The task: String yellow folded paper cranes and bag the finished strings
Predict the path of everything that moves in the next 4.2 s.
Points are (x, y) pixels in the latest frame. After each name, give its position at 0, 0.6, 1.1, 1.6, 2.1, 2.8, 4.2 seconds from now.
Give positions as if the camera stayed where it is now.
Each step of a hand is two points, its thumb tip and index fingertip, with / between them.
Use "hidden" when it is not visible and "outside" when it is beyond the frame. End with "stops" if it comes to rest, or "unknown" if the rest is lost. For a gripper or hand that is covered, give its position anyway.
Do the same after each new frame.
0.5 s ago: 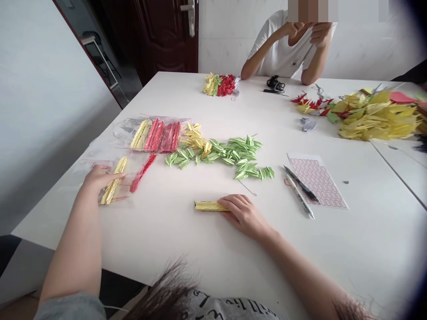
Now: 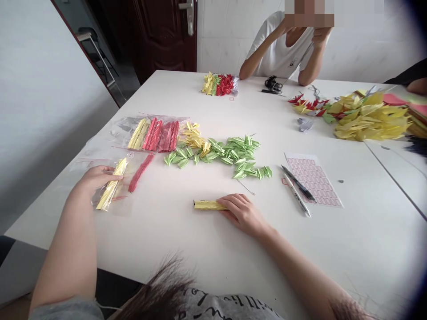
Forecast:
string of yellow paper cranes: (218, 205) (248, 189) (249, 201) (247, 203) (239, 205) (228, 204) (192, 197)
clear zip bag with yellow cranes: (112, 185) (184, 208) (189, 196) (189, 194) (188, 194) (193, 196) (194, 200)
left hand: (129, 167)/(115, 168) (176, 197)/(187, 187) (216, 208)/(215, 207) (217, 201)/(218, 204) (212, 202)/(213, 204) (223, 203)/(220, 208) (198, 202)/(199, 183)
right hand: (223, 209)/(216, 202) (253, 195)/(248, 186) (256, 207)/(250, 199) (253, 207)/(247, 200) (248, 210)/(241, 202) (228, 208)/(229, 201) (221, 207)/(224, 207)

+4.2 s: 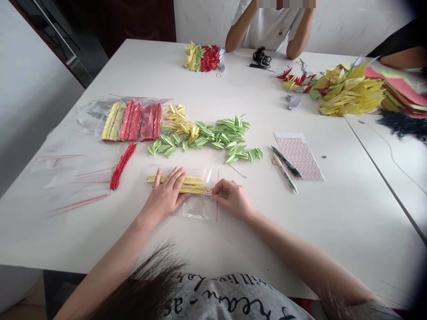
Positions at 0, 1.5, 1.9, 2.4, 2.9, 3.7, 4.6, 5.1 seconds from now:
string of yellow paper cranes: (183, 188) (182, 191) (181, 191) (181, 191) (177, 191) (173, 190) (181, 189) (180, 190)
left hand: (189, 193)/(189, 173) (189, 195)/(189, 176) (190, 196)/(190, 177) (190, 198)/(190, 177) (191, 199)/(191, 177) (194, 197)/(190, 171) (198, 209)/(179, 172) (201, 218)/(179, 174)
right hand: (214, 194)/(216, 195) (214, 195)/(209, 194) (210, 196)/(207, 193) (210, 194)/(208, 198) (206, 195)/(205, 200) (197, 193)/(197, 184) (198, 182)/(196, 166) (172, 200)/(177, 172)

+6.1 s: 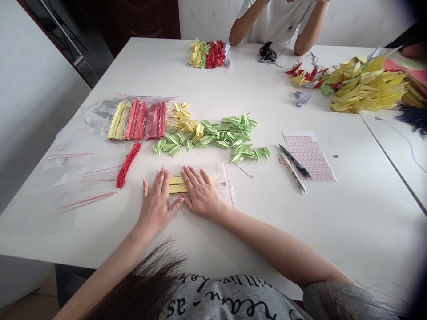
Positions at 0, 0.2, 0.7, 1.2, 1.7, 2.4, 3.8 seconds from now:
string of yellow paper cranes: (179, 188) (181, 189) (183, 189) (190, 186) (183, 188) (187, 188) (155, 199)
clear zip bag with yellow cranes: (190, 187) (191, 186) (191, 187) (193, 186) (192, 187) (193, 187) (167, 196)
left hand: (183, 198)/(168, 170) (179, 189)/(176, 167) (180, 184)/(177, 166) (180, 187)/(177, 167) (180, 185)/(177, 166) (181, 185)/(177, 166) (152, 208)/(149, 188)
right hand: (180, 194)/(181, 172) (180, 193)/(181, 172) (180, 194)/(181, 172) (165, 199)/(170, 172) (169, 196)/(181, 169) (181, 194)/(192, 169) (238, 183)/(234, 179)

